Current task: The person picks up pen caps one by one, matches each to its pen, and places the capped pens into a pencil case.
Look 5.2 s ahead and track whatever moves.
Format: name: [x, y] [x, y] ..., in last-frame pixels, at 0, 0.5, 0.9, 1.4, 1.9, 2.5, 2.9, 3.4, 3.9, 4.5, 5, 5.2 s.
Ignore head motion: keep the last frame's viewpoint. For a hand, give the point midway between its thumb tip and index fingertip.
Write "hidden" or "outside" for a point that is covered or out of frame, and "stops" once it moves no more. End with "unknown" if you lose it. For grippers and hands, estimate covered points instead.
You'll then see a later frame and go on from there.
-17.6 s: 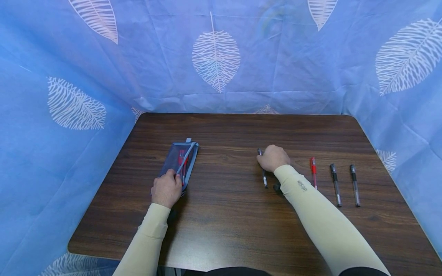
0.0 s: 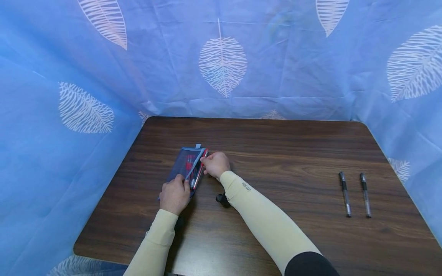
right hand: [207, 161] [206, 165] [205, 166] [203, 172] [202, 173] [227, 161] [245, 155] [282, 151] [304, 152] [333, 158] [348, 171] [349, 183]

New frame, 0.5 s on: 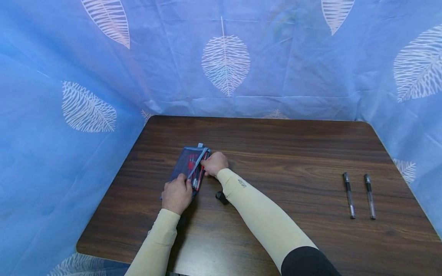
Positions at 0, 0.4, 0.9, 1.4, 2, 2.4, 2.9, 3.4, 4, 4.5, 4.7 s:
right hand: [208, 165] [207, 166] [205, 172] [205, 172] [230, 161] [247, 154] [285, 151] [307, 152] [337, 158] [352, 172] [354, 184]

